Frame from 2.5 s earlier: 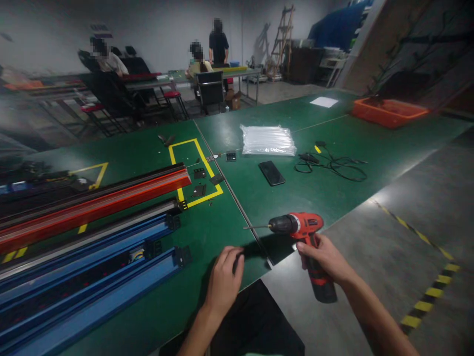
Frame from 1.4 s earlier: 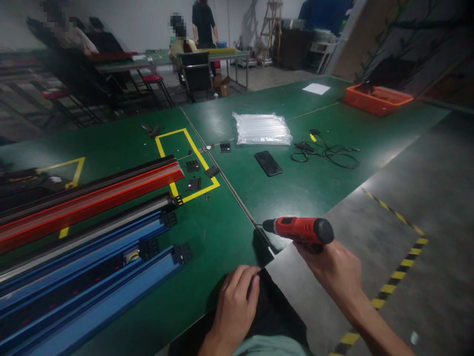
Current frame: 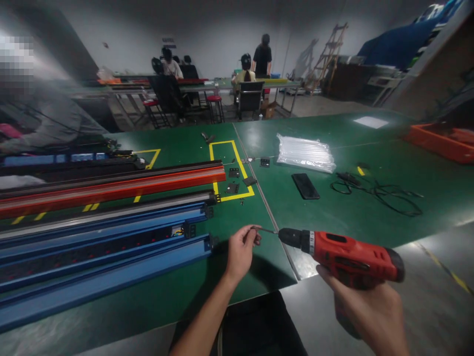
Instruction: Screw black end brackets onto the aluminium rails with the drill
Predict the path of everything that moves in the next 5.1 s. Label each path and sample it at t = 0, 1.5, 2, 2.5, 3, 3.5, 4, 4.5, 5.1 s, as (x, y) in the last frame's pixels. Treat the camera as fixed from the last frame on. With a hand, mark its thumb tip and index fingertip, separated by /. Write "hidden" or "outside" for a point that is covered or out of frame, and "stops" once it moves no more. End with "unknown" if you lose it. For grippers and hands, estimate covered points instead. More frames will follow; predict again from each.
red and black cordless drill: (347, 256) (297, 245) (297, 248) (295, 250) (291, 236) (275, 224) (270, 222) stops
left hand: (255, 228)/(260, 228) (211, 254)/(216, 247) (207, 265)/(220, 254) (225, 262)/(223, 235) (208, 261)/(206, 229) (211, 256)/(212, 229) stops
right hand: (323, 265)/(333, 268) (284, 263)/(296, 273) (284, 267)/(297, 276) (285, 269)/(297, 283) (282, 251)/(290, 258) (268, 237)/(276, 242) (263, 235)/(272, 239) stops

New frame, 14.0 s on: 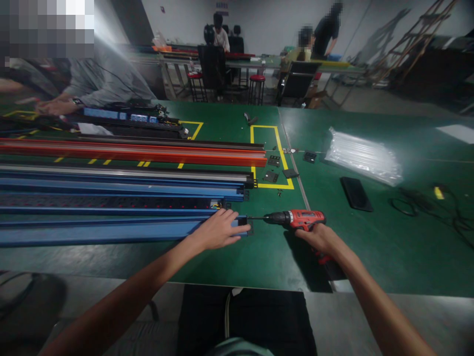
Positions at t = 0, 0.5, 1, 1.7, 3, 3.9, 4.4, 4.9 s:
left hand: (240, 237)/(250, 226) (239, 237)/(249, 226) (239, 237)/(249, 227) (239, 237)/(249, 227) (239, 236)/(249, 225) (240, 239)/(250, 224) (251, 228)/(248, 230) (248, 229)/(248, 230)

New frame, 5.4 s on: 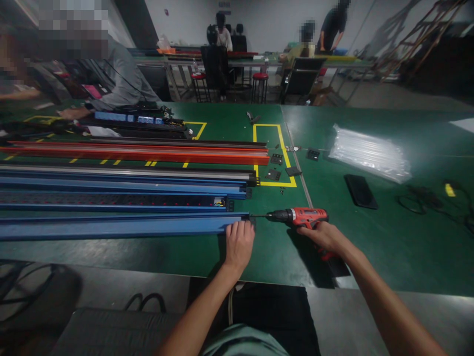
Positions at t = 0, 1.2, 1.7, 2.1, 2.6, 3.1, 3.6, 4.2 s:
left hand: (251, 226)/(251, 229) (250, 227)/(245, 208) (239, 233)/(240, 212) stops

